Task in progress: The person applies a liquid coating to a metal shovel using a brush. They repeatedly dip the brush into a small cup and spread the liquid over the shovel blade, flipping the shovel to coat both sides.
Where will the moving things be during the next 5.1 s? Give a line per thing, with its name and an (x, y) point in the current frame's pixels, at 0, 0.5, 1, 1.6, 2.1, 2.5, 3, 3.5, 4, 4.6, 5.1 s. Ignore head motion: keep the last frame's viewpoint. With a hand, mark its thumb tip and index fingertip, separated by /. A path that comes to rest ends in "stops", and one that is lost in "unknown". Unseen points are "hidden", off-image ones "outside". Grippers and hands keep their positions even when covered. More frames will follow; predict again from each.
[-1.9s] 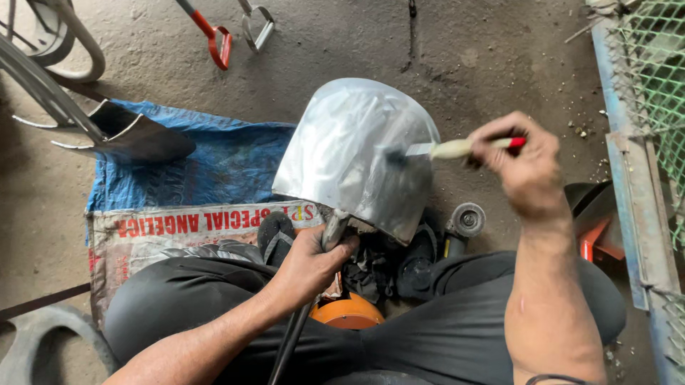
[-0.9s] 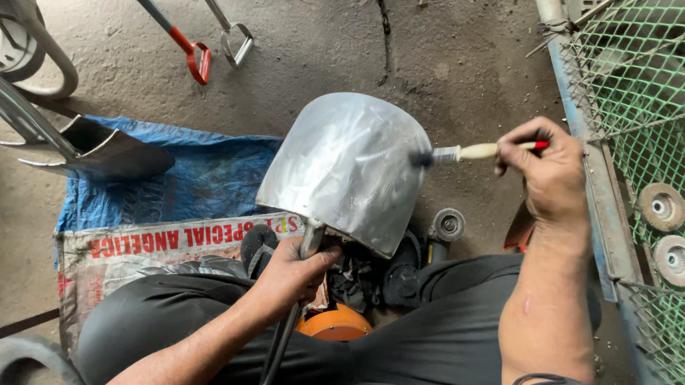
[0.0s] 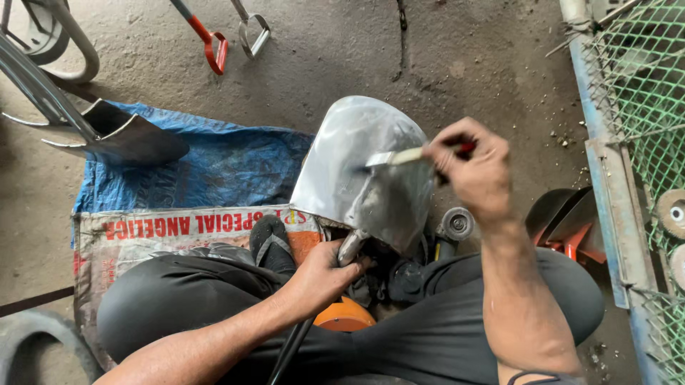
silver metal shovel with dark shaft: (364, 180) (296, 143) (294, 141) (304, 147) (352, 176) (359, 182) (374, 198) (371, 194) (373, 196) (374, 195) (379, 197)
small paintbrush with red-tipped cream handle: (412, 155) (419, 148) (393, 154) (435, 119) (399, 176) (384, 184) (423, 128) (376, 194) (387, 155) (392, 163) (391, 202)
left hand: (364, 264)/(362, 264) (323, 227)/(307, 245) (323, 221)/(313, 232) (333, 224)/(329, 223) (361, 259)/(353, 262) (366, 269)/(360, 269) (376, 285)/(369, 278) (374, 280)/(371, 276) (376, 282)/(371, 275) stops
right hand: (434, 146)/(440, 147) (435, 139)/(438, 142) (395, 154)/(401, 151) (462, 117)/(457, 118) (424, 159)/(428, 156) (413, 161)/(415, 159) (431, 140)/(436, 140) (405, 182)/(406, 177) (397, 176)/(400, 171) (418, 169)/(421, 164) (422, 202)/(417, 189)

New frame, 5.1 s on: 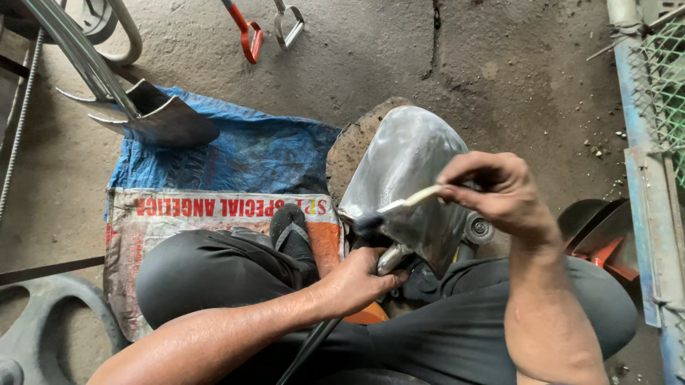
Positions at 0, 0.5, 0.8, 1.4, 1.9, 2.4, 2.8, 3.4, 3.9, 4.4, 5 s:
silver metal shovel with dark shaft: (406, 192) (400, 189) (404, 193) (402, 187) (406, 181) (392, 175) (393, 179) (386, 175) (388, 175) (399, 186) (389, 171)
small paintbrush with red-tipped cream handle: (420, 197) (414, 173) (413, 162) (441, 187) (492, 218) (494, 189) (462, 192) (502, 187) (538, 169) (515, 119) (540, 147)
left hand: (403, 278)/(396, 272) (400, 275)/(393, 266) (401, 276)/(396, 265) (400, 271)/(389, 273) (384, 257)/(372, 267) (368, 236)/(370, 241) (369, 241)/(370, 249) (364, 243)/(367, 245) (362, 245)/(365, 249) (371, 253)/(370, 261) (366, 236)/(358, 245)
right hand: (451, 199)/(447, 186) (433, 180)/(438, 172) (434, 170)/(435, 167) (474, 186)/(476, 176) (526, 212)/(522, 200) (520, 202)/(525, 193) (484, 193)/(489, 184) (534, 176)/(543, 175) (567, 160)/(576, 160) (534, 122)/(542, 117) (562, 157)/(565, 150)

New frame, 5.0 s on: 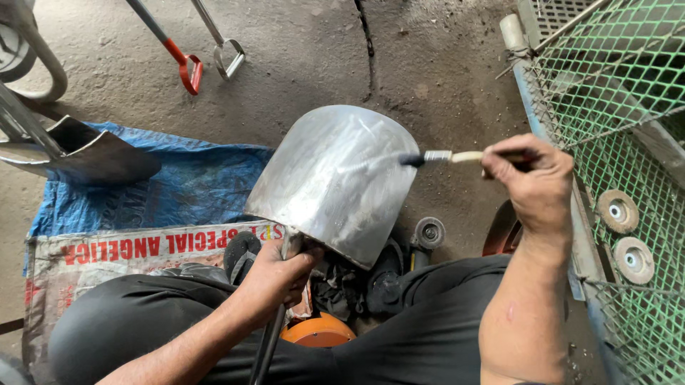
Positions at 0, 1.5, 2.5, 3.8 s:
silver metal shovel with dark shaft: (332, 189) (330, 189) (330, 196) (352, 216)
small paintbrush with red-tipped cream handle: (464, 157) (436, 145) (402, 201) (422, 140)
left hand: (316, 257)/(309, 268) (327, 263)/(324, 272) (338, 278)/(333, 286) (355, 304)/(348, 301)
right hand: (483, 165)/(485, 158) (443, 156)/(446, 152) (426, 180)/(428, 176) (426, 147)/(432, 143)

